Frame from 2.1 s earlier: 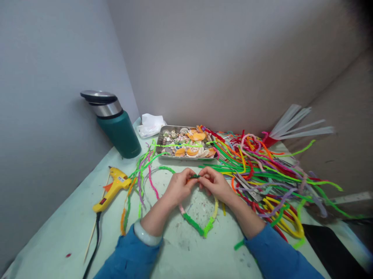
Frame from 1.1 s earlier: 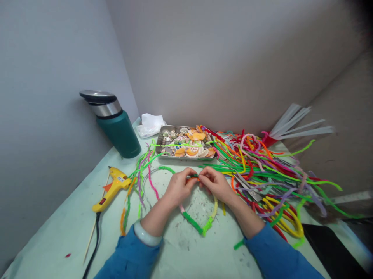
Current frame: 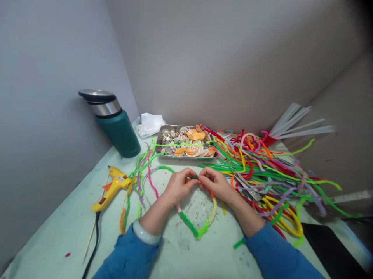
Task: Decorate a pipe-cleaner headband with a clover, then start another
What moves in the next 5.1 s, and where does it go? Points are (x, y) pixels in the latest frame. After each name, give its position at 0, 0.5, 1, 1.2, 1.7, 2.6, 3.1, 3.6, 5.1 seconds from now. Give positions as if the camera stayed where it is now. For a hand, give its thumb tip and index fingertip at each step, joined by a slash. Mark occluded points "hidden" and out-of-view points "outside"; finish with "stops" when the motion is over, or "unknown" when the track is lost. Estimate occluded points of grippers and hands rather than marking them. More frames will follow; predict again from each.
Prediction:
multicolored pipe-cleaner headband: (196, 208) (197, 207) (198, 205) (198, 205) (198, 208) (201, 194) (200, 205) (199, 210) hidden
small dark green clover: (195, 177) (194, 175) (196, 173) (196, 175) (196, 175) (196, 177) (197, 178) (198, 180) (50, 246)
yellow hot glue gun: (114, 187) (114, 187) (114, 187) (114, 187) (114, 187) (106, 185) (66, 173) (242, 149) (138, 214)
left hand: (197, 180)/(197, 178) (192, 169)/(194, 175) (194, 175)/(196, 173) (195, 177)/(198, 175) (195, 180)/(200, 179) (195, 181)/(198, 177) (194, 181)/(199, 178) (195, 181)/(199, 180) (33, 259)/(61, 238)
right hand: (199, 176)/(202, 180) (199, 176)/(200, 178) (200, 175)/(201, 176) (199, 176)/(200, 176) (178, 170)/(178, 172) (100, 194)/(100, 209) (58, 197)/(67, 197) (218, 169)/(217, 158) (137, 256)/(142, 238)

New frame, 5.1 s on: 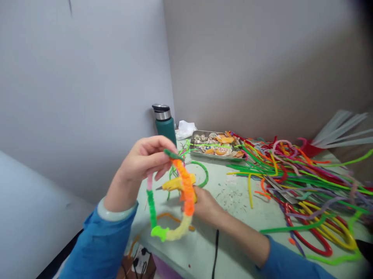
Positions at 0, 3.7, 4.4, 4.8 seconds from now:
multicolored pipe-cleaner headband: (170, 198) (133, 201) (216, 197) (216, 198)
small dark green clover: (173, 155) (143, 171) (219, 169) (216, 170)
yellow hot glue gun: (181, 184) (235, 179) (253, 187) (240, 191)
left hand: (170, 156)/(175, 154) (141, 172)/(137, 160) (220, 172)/(215, 168) (214, 168)/(211, 170)
right hand: (180, 212)/(182, 203) (226, 189)/(227, 190) (242, 191)/(238, 188) (233, 197)/(229, 193)

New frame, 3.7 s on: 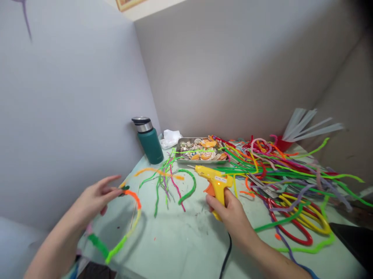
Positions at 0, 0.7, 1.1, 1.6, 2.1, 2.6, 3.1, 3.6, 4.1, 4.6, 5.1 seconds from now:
multicolored pipe-cleaner headband: (114, 225) (202, 205) (202, 205) (202, 207) (202, 208) (203, 209) (205, 207) (206, 206) stops
small dark green clover: (125, 189) (202, 175) (200, 176) (200, 177) (201, 178) (201, 178) (203, 177) stops
yellow hot glue gun: (217, 184) (234, 188) (225, 194) (224, 196) (224, 197) (226, 195) (226, 195) (230, 193) (230, 194) (230, 195) (232, 192)
left hand: (122, 190)/(119, 178) (203, 178)/(199, 174) (198, 175)/(196, 177) (200, 180)/(197, 178) (200, 181)/(197, 178) (200, 181)/(197, 179) (204, 178)/(200, 177) unknown
right hand: (208, 195)/(210, 195) (224, 195)/(221, 192) (218, 202)/(215, 198) (217, 205)/(216, 204) (217, 205)/(216, 203) (218, 204)/(216, 199) (218, 203)/(216, 199) (220, 201)/(219, 200) (220, 202)/(219, 200) (221, 202)/(220, 202) (221, 201)/(221, 202)

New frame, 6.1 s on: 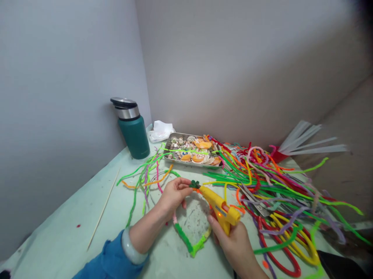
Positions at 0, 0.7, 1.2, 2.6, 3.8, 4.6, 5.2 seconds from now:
right hand: (210, 219)/(209, 217) (210, 218)/(208, 216) (211, 217)/(208, 215) (207, 219)/(206, 217) (207, 220)/(206, 211) (217, 211)/(210, 219) (221, 204)/(213, 214)

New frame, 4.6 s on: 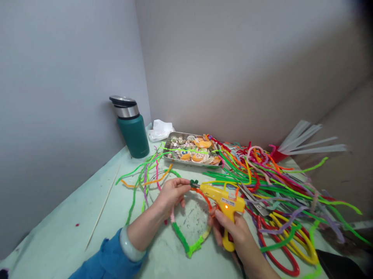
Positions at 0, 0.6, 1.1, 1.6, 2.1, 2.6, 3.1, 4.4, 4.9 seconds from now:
yellow hot glue gun: (225, 203) (226, 201) (226, 200) (225, 201) (220, 210) (218, 212) stops
right hand: (216, 210)/(209, 218) (220, 203)/(212, 213) (225, 201)/(217, 210) (216, 208)/(212, 222) (210, 217)/(208, 213) (209, 221)/(210, 221) (209, 220)/(208, 218) (209, 220)/(207, 215) (210, 220)/(207, 215)

